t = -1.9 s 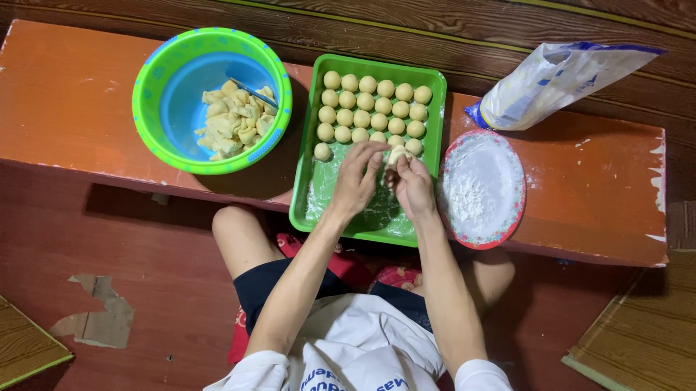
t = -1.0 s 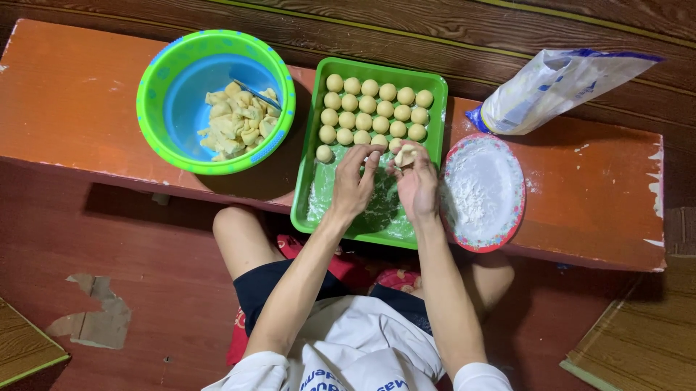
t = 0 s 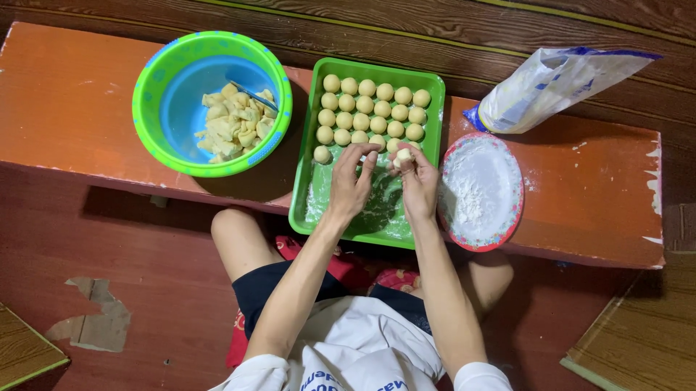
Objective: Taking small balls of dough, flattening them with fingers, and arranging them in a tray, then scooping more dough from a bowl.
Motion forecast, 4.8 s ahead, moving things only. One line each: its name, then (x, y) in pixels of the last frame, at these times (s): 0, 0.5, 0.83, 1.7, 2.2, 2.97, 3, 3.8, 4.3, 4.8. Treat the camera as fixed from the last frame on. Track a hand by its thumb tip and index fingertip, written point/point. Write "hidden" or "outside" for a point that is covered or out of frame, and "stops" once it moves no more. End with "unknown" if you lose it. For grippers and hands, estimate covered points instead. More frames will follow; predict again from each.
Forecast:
small pale yellow dough piece: (403, 157) (393, 162) (382, 152) (373, 153) (364, 151) (361, 151) (358, 151) (351, 145) (370, 152) (407, 158)
left hand: (376, 151)/(381, 147) (401, 176)/(398, 143) (378, 158)/(384, 138) (371, 154)/(383, 153) (367, 152)/(362, 125) (358, 146)/(374, 151) (354, 145)/(371, 152) (351, 141)/(361, 139) (373, 149)/(380, 142) (353, 141)/(372, 133)
right hand: (402, 156)/(399, 145) (400, 153)/(393, 145) (416, 152)/(395, 140) (407, 151)/(391, 147) (405, 151)/(388, 149) (401, 152)/(385, 152) (401, 152)/(385, 152) (395, 153)/(385, 152) (389, 153)/(379, 143) (414, 152)/(403, 143)

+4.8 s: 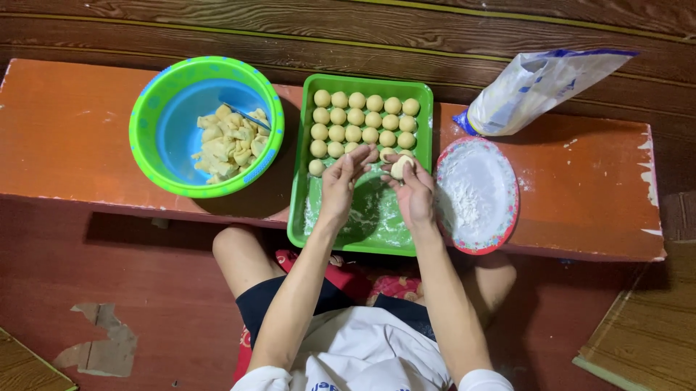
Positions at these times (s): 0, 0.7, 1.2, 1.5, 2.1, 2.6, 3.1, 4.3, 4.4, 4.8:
small pale yellow dough piece: (401, 167) (400, 161) (404, 163) (392, 177) (394, 171) (400, 169) hidden (397, 169) (387, 173) (359, 167)
left hand: (348, 154)/(366, 145) (361, 157)/(365, 164) (361, 157)/(368, 161) (359, 156)/(366, 160) (355, 154)/(365, 160) (356, 155)/(366, 161) (352, 155)/(366, 159) (372, 166)/(381, 170) (369, 166)/(387, 182) (354, 161)/(366, 157)
right hand: (408, 161)/(397, 152) (397, 161)/(392, 157) (397, 159)/(391, 153) (392, 171)/(382, 174) (391, 168)/(395, 149) (381, 176)/(396, 152) (391, 163)/(389, 165) (391, 166)/(403, 143) (382, 171)/(388, 145) (370, 186)/(372, 154)

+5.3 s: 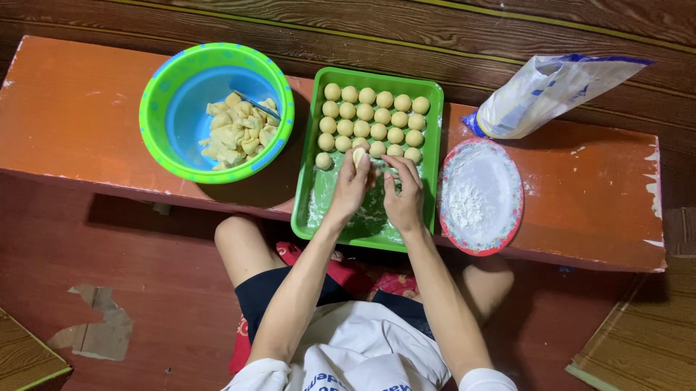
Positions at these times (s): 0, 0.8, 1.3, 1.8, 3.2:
small pale yellow dough piece: (359, 157) (385, 167) (381, 169) (346, 158) (336, 186)
left hand: (365, 154)/(372, 151) (342, 148)/(393, 156) (384, 164)/(388, 153) (357, 141)/(361, 154) (342, 192)/(335, 173)
right hand: (387, 174)/(380, 155) (372, 176)/(383, 150) (394, 166)/(388, 153) (483, 195)/(482, 175) (381, 176)/(379, 177)

